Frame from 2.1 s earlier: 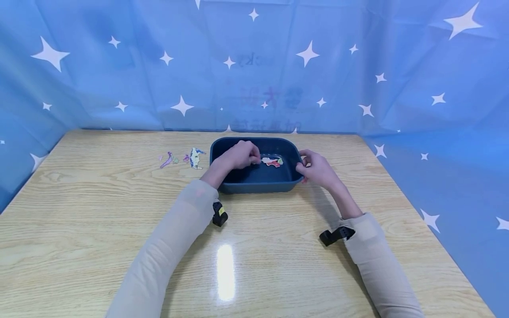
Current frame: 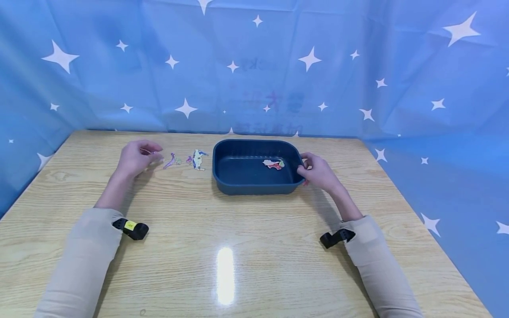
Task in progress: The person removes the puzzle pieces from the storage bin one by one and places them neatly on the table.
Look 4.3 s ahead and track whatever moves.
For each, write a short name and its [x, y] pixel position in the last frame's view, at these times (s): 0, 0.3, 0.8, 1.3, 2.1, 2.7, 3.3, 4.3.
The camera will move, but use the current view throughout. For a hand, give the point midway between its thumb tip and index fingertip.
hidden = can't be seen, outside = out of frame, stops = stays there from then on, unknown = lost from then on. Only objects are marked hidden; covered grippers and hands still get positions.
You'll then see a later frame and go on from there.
left hand: [166, 152] [162, 157] [163, 147] [207, 142] [269, 151] [277, 160] [271, 169] [265, 154]

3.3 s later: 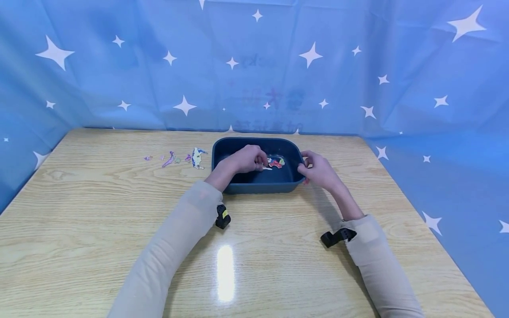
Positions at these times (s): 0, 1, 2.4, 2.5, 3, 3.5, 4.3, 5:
white tapered puzzle piece: [266, 166] [262, 156] [199, 165] [199, 169] [198, 183] stops
left hand: [271, 168] [265, 152] [205, 163] [205, 168] [205, 182] [203, 174] [236, 148] [275, 147]

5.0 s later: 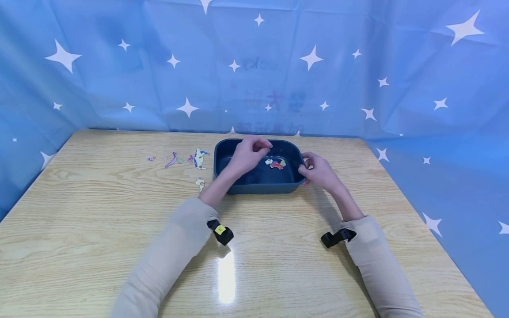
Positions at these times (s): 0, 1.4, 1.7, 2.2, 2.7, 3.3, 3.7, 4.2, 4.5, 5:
red and purple puzzle piece: [277, 165] [275, 169] [276, 173] [277, 165] [258, 148] [216, 155] [191, 172] [188, 181] stops
left hand: [276, 148] [282, 171] [284, 172] [284, 167] [267, 149] [223, 153] [199, 172] [192, 181] stops

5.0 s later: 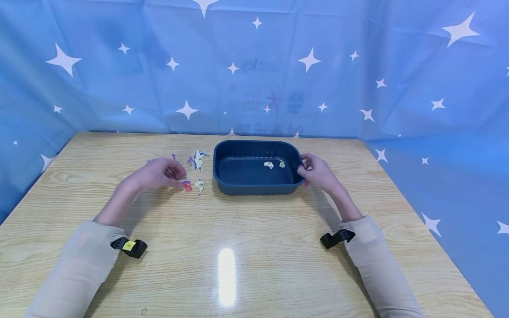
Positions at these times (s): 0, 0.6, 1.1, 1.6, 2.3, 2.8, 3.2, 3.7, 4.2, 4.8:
white rounded puzzle piece: [269, 164] [269, 164] [269, 164] [269, 164] [269, 164] [271, 172] [272, 174] [274, 162] [243, 150] [186, 166]
left hand: [191, 181] [215, 152] [247, 151] [274, 152] [281, 159] [279, 170] [281, 176] [281, 159] [247, 149] [190, 164]

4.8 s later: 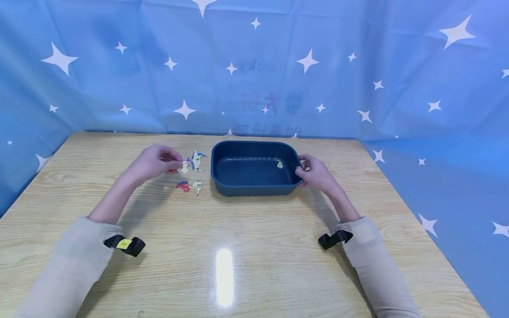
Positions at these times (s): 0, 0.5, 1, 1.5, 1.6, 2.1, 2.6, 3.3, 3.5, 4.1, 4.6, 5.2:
white rounded puzzle piece: [184, 167] [167, 182] [167, 186] stops
small pale green puzzle piece: [280, 165] [280, 165] [280, 165] [280, 165] [280, 165] [280, 165] [280, 165] [280, 165] [280, 166] [278, 176] [280, 169] [244, 154]
left hand: [188, 165] [169, 181] [169, 180] [183, 163] [190, 158] [233, 153] [273, 155] [288, 161] [289, 166] [286, 175] [288, 171] [251, 152]

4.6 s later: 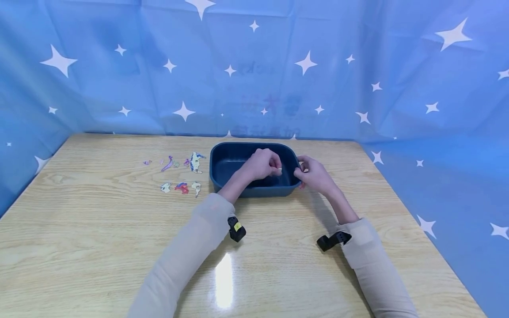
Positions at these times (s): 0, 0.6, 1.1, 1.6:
small pale green puzzle piece: [279, 170] [243, 156] [190, 163] [153, 186]
left hand: [287, 172] [249, 153] [194, 162] [157, 185]

